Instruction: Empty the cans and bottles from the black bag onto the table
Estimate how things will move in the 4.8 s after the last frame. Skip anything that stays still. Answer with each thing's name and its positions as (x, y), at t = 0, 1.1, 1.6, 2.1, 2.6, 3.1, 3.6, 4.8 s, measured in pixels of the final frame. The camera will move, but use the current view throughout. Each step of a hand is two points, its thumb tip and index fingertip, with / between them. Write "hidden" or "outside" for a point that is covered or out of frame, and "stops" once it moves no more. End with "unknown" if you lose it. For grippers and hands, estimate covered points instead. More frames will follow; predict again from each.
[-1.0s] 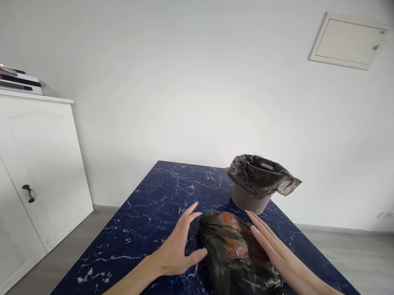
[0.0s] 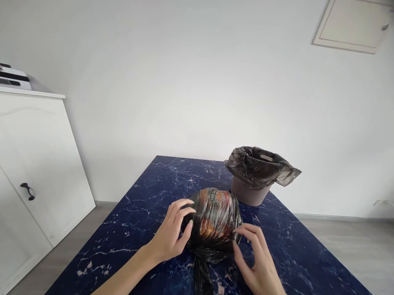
black plastic bag of cans and bottles: (214, 225) (213, 225) (217, 225) (215, 228) (218, 228) (220, 231) (217, 232) (219, 228)
left hand: (188, 223)/(195, 213) (187, 238)/(187, 236) (193, 222)/(192, 223) (199, 227)/(198, 228) (199, 222)/(197, 225) (199, 227)/(195, 221) (204, 241)/(201, 247) (200, 232)/(199, 239)
right hand: (235, 243)/(233, 232) (208, 260)/(212, 266) (224, 253)/(227, 261) (212, 261)/(217, 251) (215, 255)/(217, 258) (223, 255)/(224, 257) (223, 255)/(225, 257) (227, 252)/(230, 251)

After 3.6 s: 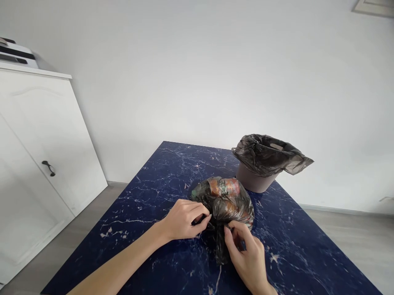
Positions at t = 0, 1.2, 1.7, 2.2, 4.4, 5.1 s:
black plastic bag of cans and bottles: (222, 210) (223, 207) (220, 200) (217, 200) (212, 233) (208, 230)
left hand: (209, 217)/(206, 221) (205, 209)/(204, 215) (191, 193)/(191, 198) (192, 196)/(195, 185) (185, 223)/(194, 203) (191, 235)/(213, 210)
right hand: (227, 229)/(228, 231) (231, 226)/(232, 226) (245, 226)/(247, 224) (245, 227)/(247, 229) (270, 239)/(259, 227) (246, 187)/(233, 187)

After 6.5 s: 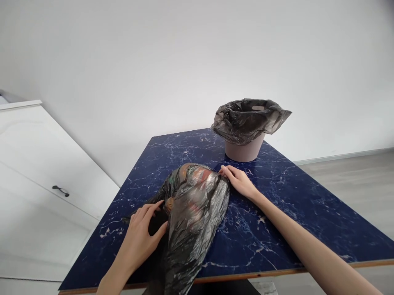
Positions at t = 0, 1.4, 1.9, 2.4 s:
black plastic bag of cans and bottles: (188, 220) (190, 200) (184, 202) (184, 202)
right hand: (221, 167)/(219, 175) (219, 174)/(218, 177) stops

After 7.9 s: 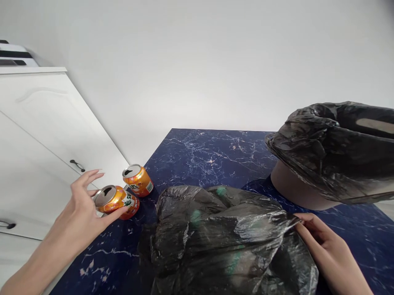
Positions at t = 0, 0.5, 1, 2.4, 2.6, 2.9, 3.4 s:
black plastic bag of cans and bottles: (228, 243) (222, 246) (229, 250) hidden (247, 248) stops
clear plastic bottle with teal cap: hidden hidden hidden hidden (147, 186) (152, 179) (152, 177)

